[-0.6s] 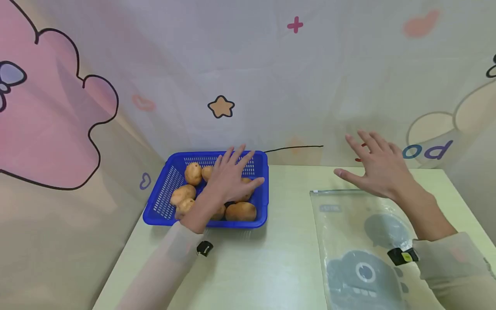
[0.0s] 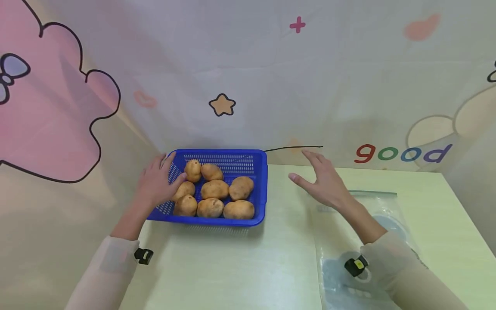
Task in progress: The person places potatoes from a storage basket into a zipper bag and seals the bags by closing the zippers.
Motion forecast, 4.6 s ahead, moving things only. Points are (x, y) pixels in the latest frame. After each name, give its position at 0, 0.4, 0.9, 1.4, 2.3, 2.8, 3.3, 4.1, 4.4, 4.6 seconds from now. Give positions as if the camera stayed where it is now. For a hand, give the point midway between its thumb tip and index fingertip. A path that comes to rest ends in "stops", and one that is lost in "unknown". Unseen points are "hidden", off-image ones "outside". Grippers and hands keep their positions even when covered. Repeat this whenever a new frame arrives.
blue plastic basket: (209, 188) (209, 188) (208, 187) (234, 198) (246, 209) stops
brownish oval potato: (241, 188) (241, 188) (241, 187) (267, 198) (279, 208) stops
large oblong potato: (239, 210) (239, 210) (239, 210) (265, 224) (278, 237) stops
blemished round potato: (210, 208) (210, 208) (210, 208) (234, 221) (245, 232) stops
smooth oval potato: (215, 189) (215, 189) (215, 190) (239, 200) (249, 209) stops
tapered brown potato: (212, 172) (212, 172) (212, 171) (234, 180) (246, 187) stops
small yellow potato: (193, 171) (193, 171) (193, 170) (215, 177) (225, 184) stops
knobby potato: (185, 206) (185, 206) (185, 206) (208, 217) (217, 228) stops
left hand: (188, 163) (165, 169) (169, 175) (188, 182) (198, 188) (199, 179) stops
right hand: (296, 163) (273, 172) (266, 179) (294, 190) (306, 201) (327, 189) (340, 189) (346, 193) (351, 193) (361, 191)

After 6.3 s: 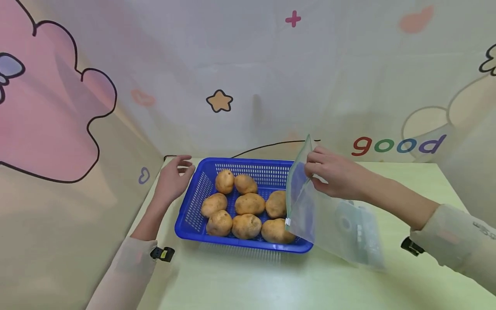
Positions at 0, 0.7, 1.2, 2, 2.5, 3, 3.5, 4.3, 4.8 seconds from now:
translucent zipper bag: (333, 215) (338, 217) (343, 217) (347, 210) (353, 205) (350, 208) (350, 210) (349, 213) (349, 214)
left hand: (203, 163) (292, 175) (298, 178) (292, 182) (287, 183) (291, 185) (290, 186) (281, 183) (282, 196)
right hand: (310, 179) (311, 181) (313, 167) (344, 171) (377, 164) (361, 173) (352, 177) (343, 179) (341, 180)

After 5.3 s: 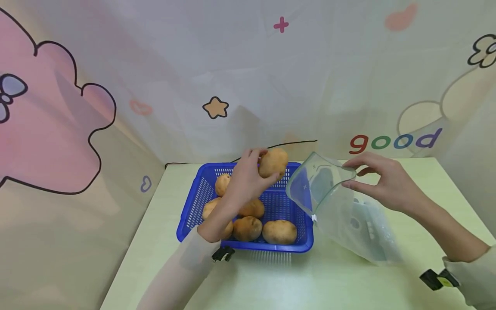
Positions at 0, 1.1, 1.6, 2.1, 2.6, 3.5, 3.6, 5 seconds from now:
brownish oval potato: (273, 163) (347, 196) (349, 201) (349, 202) (349, 201) (353, 205) stops
large oblong potato: (279, 232) (279, 232) (279, 232) (280, 223) (294, 181) (334, 204) (336, 209) hidden
blemished round potato: (247, 228) (247, 228) (247, 228) (247, 228) (247, 228) (247, 228) (247, 228) (260, 209)
left hand: (277, 164) (296, 186) (282, 213) (283, 218) (295, 182) (302, 183) (286, 187) (264, 203)

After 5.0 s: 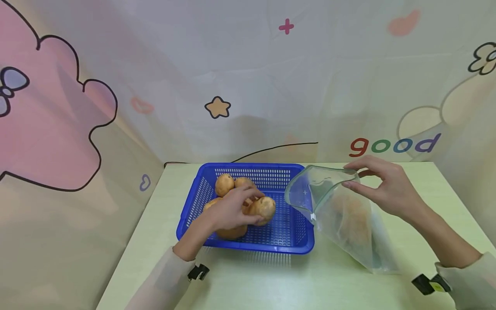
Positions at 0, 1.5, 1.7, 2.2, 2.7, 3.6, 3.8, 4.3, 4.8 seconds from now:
smooth oval potato: (251, 207) (251, 207) (251, 207) (251, 207) (251, 207) (252, 209) (254, 208) (290, 180) (327, 209)
left hand: (266, 204) (274, 182) (263, 185) (254, 195) (253, 199) (252, 202) (254, 201) (284, 181) (310, 185)

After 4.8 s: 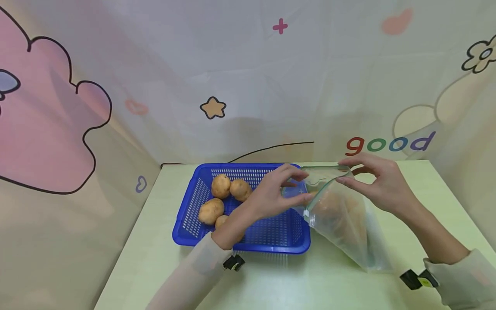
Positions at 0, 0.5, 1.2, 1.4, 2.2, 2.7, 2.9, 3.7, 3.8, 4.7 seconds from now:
smooth oval potato: (322, 208) (337, 229) stops
tapered brown potato: (241, 190) (241, 190) (242, 192) (246, 192) (267, 179) (307, 186) (325, 206) (316, 202) stops
small yellow potato: (221, 186) (221, 186) (221, 186) (221, 186) (221, 186) (221, 186) (221, 186) (221, 186) (245, 207) (269, 187)
left hand: (306, 185) (258, 182) (250, 187) (249, 188) (263, 177) (300, 184) (301, 186) (256, 194) (254, 196) (273, 186)

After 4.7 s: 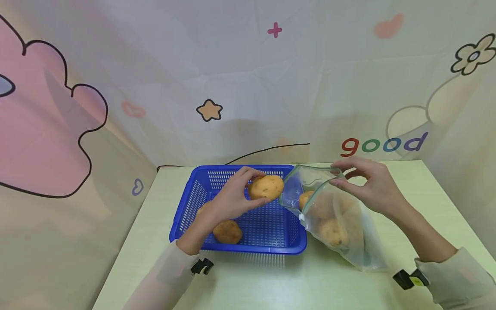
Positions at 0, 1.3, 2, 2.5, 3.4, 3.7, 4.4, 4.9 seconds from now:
translucent zipper bag: (336, 216) (335, 213) (348, 180) (342, 181) (350, 190) stops
smooth oval potato: (332, 232) (332, 230) (346, 211) (337, 218) hidden hidden hidden hidden
small yellow potato: (266, 188) (322, 178) (349, 160) hidden hidden hidden hidden hidden
knobby potato: (227, 232) (227, 232) (227, 232) (227, 232) (227, 232) (227, 232) (228, 231) (249, 219)
left hand: (269, 187) (284, 185) (316, 151) (315, 146) (287, 181) (258, 181) (235, 222) (251, 209)
right hand: (330, 174) (329, 171) (391, 143) (391, 146) (352, 149) (350, 149) stops

